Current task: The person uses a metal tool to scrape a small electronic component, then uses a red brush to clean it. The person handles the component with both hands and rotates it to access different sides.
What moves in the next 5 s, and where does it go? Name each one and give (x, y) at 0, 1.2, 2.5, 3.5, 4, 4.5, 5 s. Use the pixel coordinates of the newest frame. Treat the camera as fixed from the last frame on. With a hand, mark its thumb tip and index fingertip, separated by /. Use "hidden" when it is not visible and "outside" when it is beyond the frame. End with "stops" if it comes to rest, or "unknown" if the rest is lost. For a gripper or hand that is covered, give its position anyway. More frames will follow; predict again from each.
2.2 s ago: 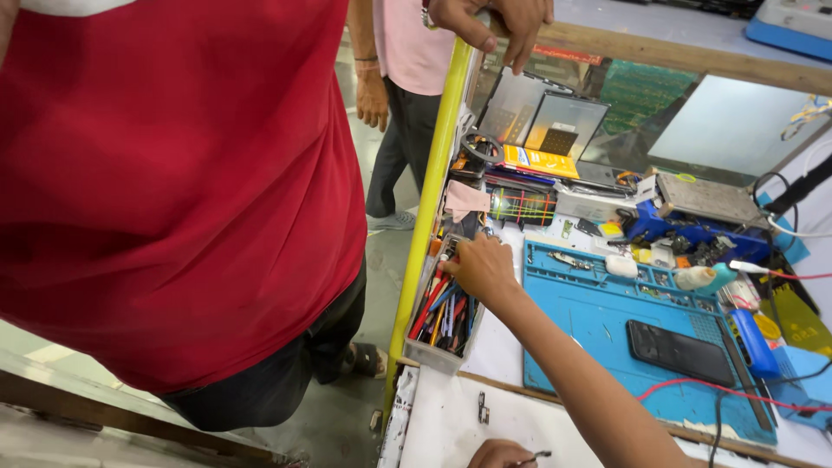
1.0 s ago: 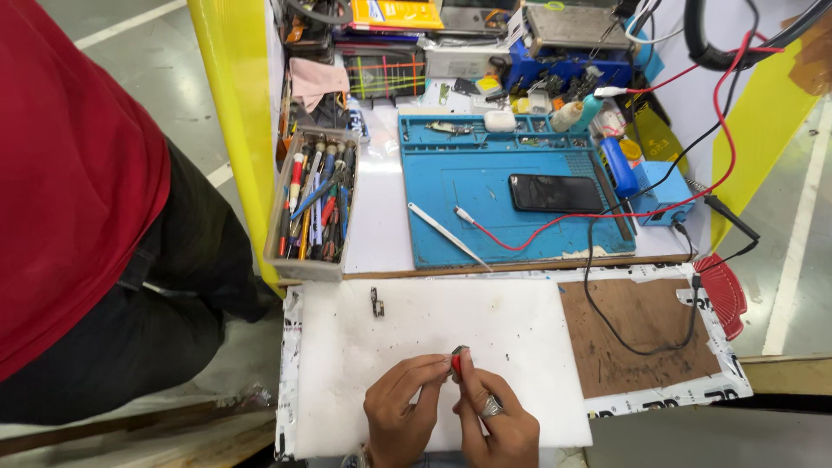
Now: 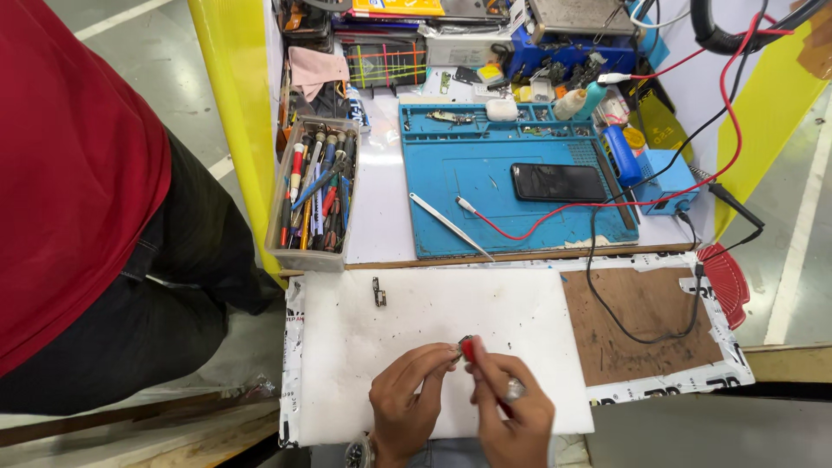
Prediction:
small green circuit board: (460, 344) (481, 363) (469, 372) (469, 378) (471, 384) (472, 384) (464, 371)
red toothbrush: (487, 381) (512, 399) (537, 388) (546, 397) (563, 397) (563, 396) (568, 370)
left hand: (444, 357)/(447, 348) (483, 388)/(485, 335) (455, 371)/(476, 365) (450, 369)/(469, 363) (454, 375)/(471, 368) (453, 374)/(473, 365) (446, 367)/(469, 363)
right hand: (469, 373)/(466, 340) (498, 359)/(491, 370) (507, 384)/(501, 364) (517, 373)/(517, 360) (516, 377)/(520, 361) (516, 377)/(516, 362) (516, 362)/(516, 348)

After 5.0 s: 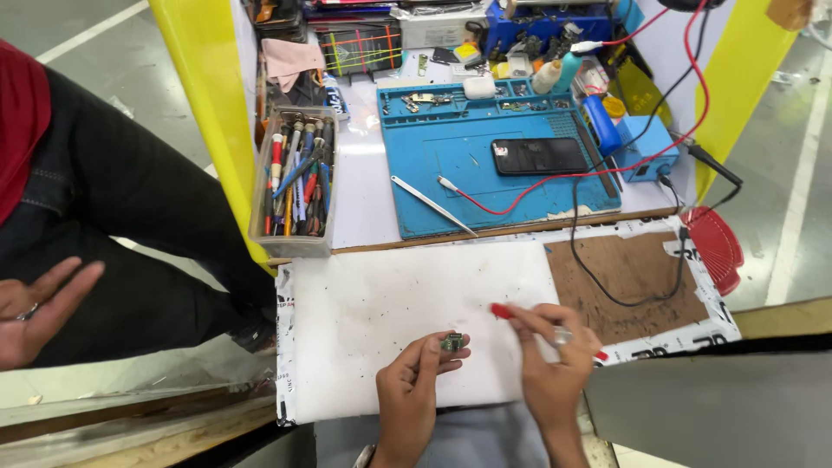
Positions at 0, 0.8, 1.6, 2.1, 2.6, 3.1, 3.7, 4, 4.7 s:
small green circuit board: (451, 342) (451, 341) (443, 335) (438, 332) (439, 325) (433, 330) (437, 326) stops
red toothbrush: (549, 333) (518, 335) (500, 345) (479, 362) (474, 363) (455, 360) (465, 361) (465, 346) (509, 333)
left hand: (432, 338)/(457, 334) (429, 339)/(451, 334) (424, 334)/(444, 328) (420, 332)/(439, 322) (421, 329)/(437, 318) (425, 328)/(437, 318) (426, 325)/(441, 314) (426, 325)/(441, 313) (435, 331)/(440, 306)
right hand: (499, 329)/(498, 315) (486, 339)/(480, 323) (472, 344)/(464, 330) (461, 349)/(463, 324) (463, 360)/(464, 327) (446, 354)/(441, 322) (463, 341)/(456, 311) (458, 330)/(453, 297) (492, 338)/(471, 318)

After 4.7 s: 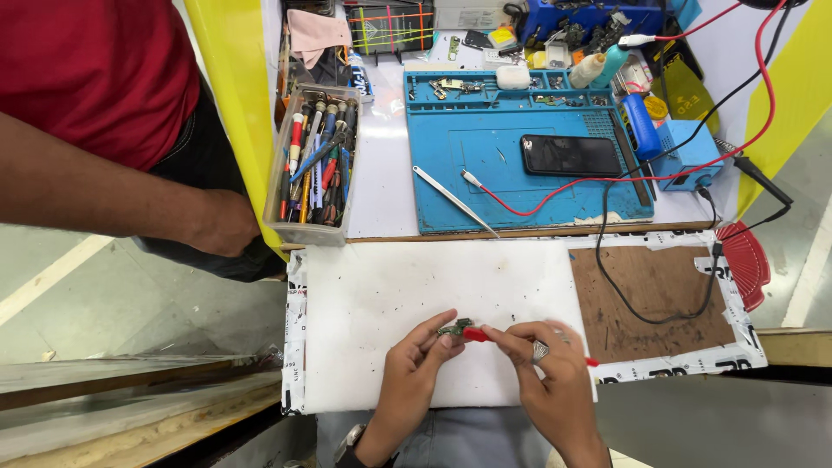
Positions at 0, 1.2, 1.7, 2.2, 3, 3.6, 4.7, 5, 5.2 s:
small green circuit board: (454, 329) (439, 340) (436, 334) (438, 343) (437, 353) (448, 364) (445, 361) (448, 353) (452, 355)
red toothbrush: (528, 347) (489, 381) (489, 386) (492, 373) (511, 367) (512, 361) (573, 318) (512, 371) (504, 377)
left hand: (449, 337)/(454, 309) (426, 325)/(455, 305) (446, 348)/(445, 293) (450, 357)/(453, 304) (446, 372)/(454, 315) (457, 383)/(471, 328) (457, 380)/(469, 333) (456, 371)/(465, 324) (458, 369)/(467, 324)
right hand: (509, 350)/(489, 328) (455, 376)/(453, 347) (492, 395)/(493, 342) (492, 381)/(493, 336) (511, 367)/(500, 350) (513, 367)/(512, 358) (561, 327)/(566, 316) (507, 377)/(509, 363) (499, 376)/(505, 363)

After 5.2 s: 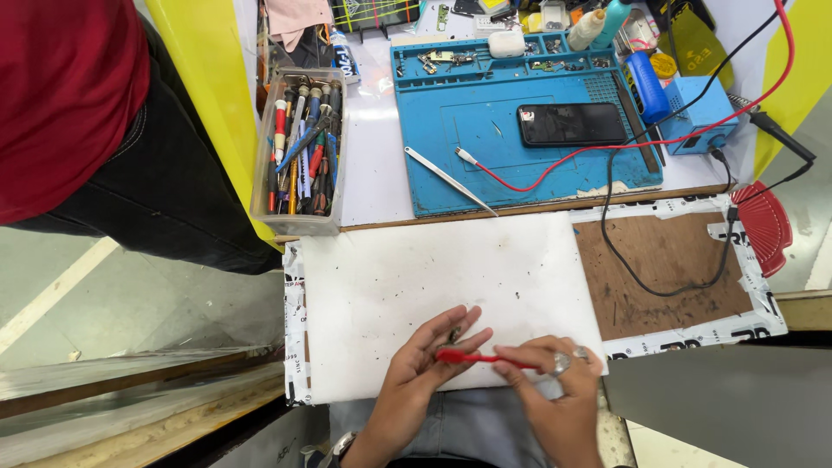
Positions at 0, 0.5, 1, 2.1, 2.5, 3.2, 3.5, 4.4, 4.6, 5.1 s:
small green circuit board: (450, 342) (450, 351) (447, 354) (457, 338) (449, 342) (441, 307) (445, 307) stops
red toothbrush: (504, 361) (530, 343) (537, 343) (515, 356) (546, 322) (538, 176) (533, 188) stops
left hand: (456, 356)/(464, 309) (459, 360)/(465, 313) (456, 362)/(461, 319) (459, 357)/(467, 310) (454, 348)/(460, 306) (437, 314)/(449, 283) (436, 318)/(450, 278) (445, 321)/(445, 290) stops
right hand: (499, 361)/(504, 347) (516, 346)/(520, 335) (516, 347)/(519, 338) (516, 348)/(522, 339) (539, 328)/(541, 315) (528, 214)/(534, 188) (457, 321)/(455, 286) (467, 312)/(465, 293) (467, 311)/(465, 293) (539, 231)/(545, 198)

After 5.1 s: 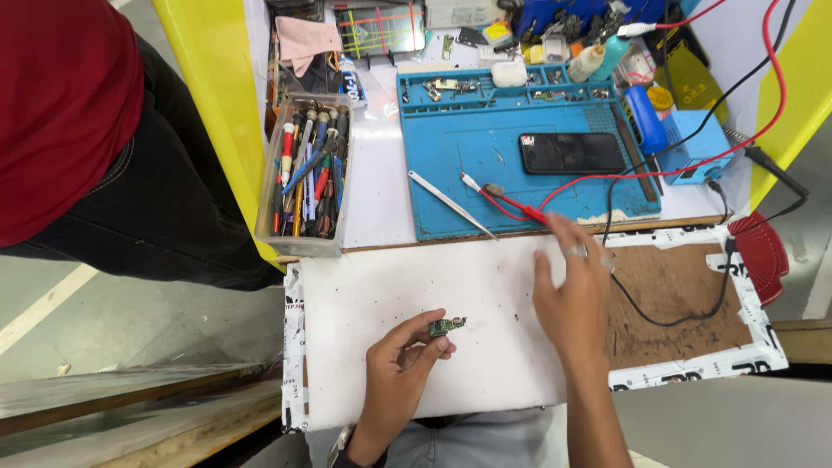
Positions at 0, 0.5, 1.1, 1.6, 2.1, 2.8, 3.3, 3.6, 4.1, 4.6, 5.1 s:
small green circuit board: (446, 326) (440, 323) (449, 326) (447, 322) (446, 322) (444, 318) (451, 331) (450, 332) (449, 326) (463, 330) (465, 333)
red toothbrush: (533, 213) (536, 279) (512, 337) (513, 332) (481, 369) (522, 364) (529, 338) (529, 336) (555, 321) (511, 344) (517, 339)
left hand: (443, 341)/(442, 311) (440, 338)/(438, 311) (442, 339)/(442, 312) (446, 338)/(443, 310) (444, 337)/(441, 311) (442, 333)/(440, 308) (450, 342)/(452, 316) (450, 341)/(451, 316) (450, 339)/(450, 314) (457, 346)/(460, 319) (456, 350)/(460, 323)
right hand: (540, 258)/(546, 226) (542, 288)/(530, 272) (507, 340)/(512, 323) (491, 339)/(490, 312) (496, 384)/(479, 356) (528, 367)/(522, 348) (514, 341)/(515, 332) (519, 339)/(521, 332) (542, 325)/(545, 316) (504, 342)/(513, 335) (502, 337)/(509, 332)

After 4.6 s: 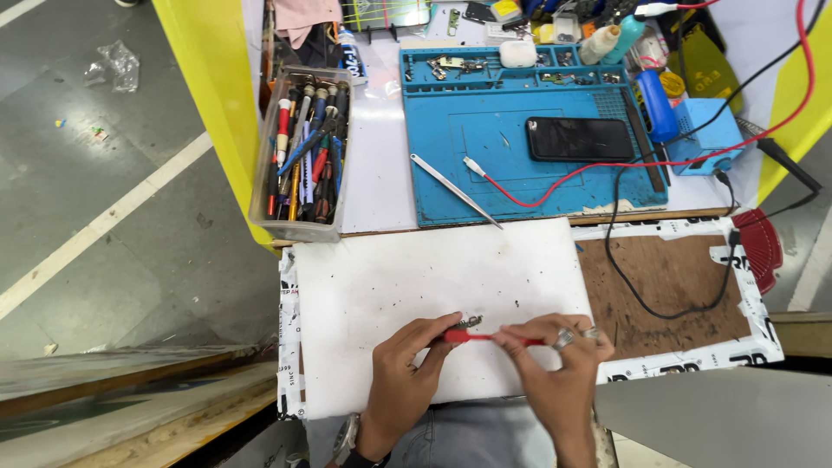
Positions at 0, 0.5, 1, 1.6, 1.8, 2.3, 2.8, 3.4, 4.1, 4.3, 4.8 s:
small green circuit board: (463, 324) (464, 326) (459, 319) (458, 320) (457, 316) (458, 319) (443, 313) (442, 316) (465, 325) (464, 322) (463, 318)
red toothbrush: (511, 338) (517, 333) (510, 328) (514, 325) (507, 326) (513, 330) (531, 212) (498, 166) stops
long metal tweezers: (456, 191) (456, 191) (456, 191) (456, 191) (456, 191) (456, 191) (456, 191) (460, 213) (538, 312) (534, 313) (530, 308)
left hand: (456, 340)/(460, 312) (455, 344)/(460, 316) (448, 341)/(453, 313) (449, 337)/(450, 310) (449, 335)/(449, 308) (448, 335)/(448, 308) (441, 329)/(438, 305) (444, 329)/(442, 303) (453, 343)/(452, 312) (451, 337)/(455, 315) (452, 334)/(458, 314)
right hand: (504, 336)/(513, 329) (502, 331)/(509, 326) (501, 331)/(509, 327) (497, 327)/(504, 323) (494, 327)/(503, 319) (502, 325)/(509, 321) (547, 229)/(543, 211) (489, 234)/(481, 209) (504, 321)/(524, 307) (495, 322)/(516, 309) (494, 318)/(512, 307)

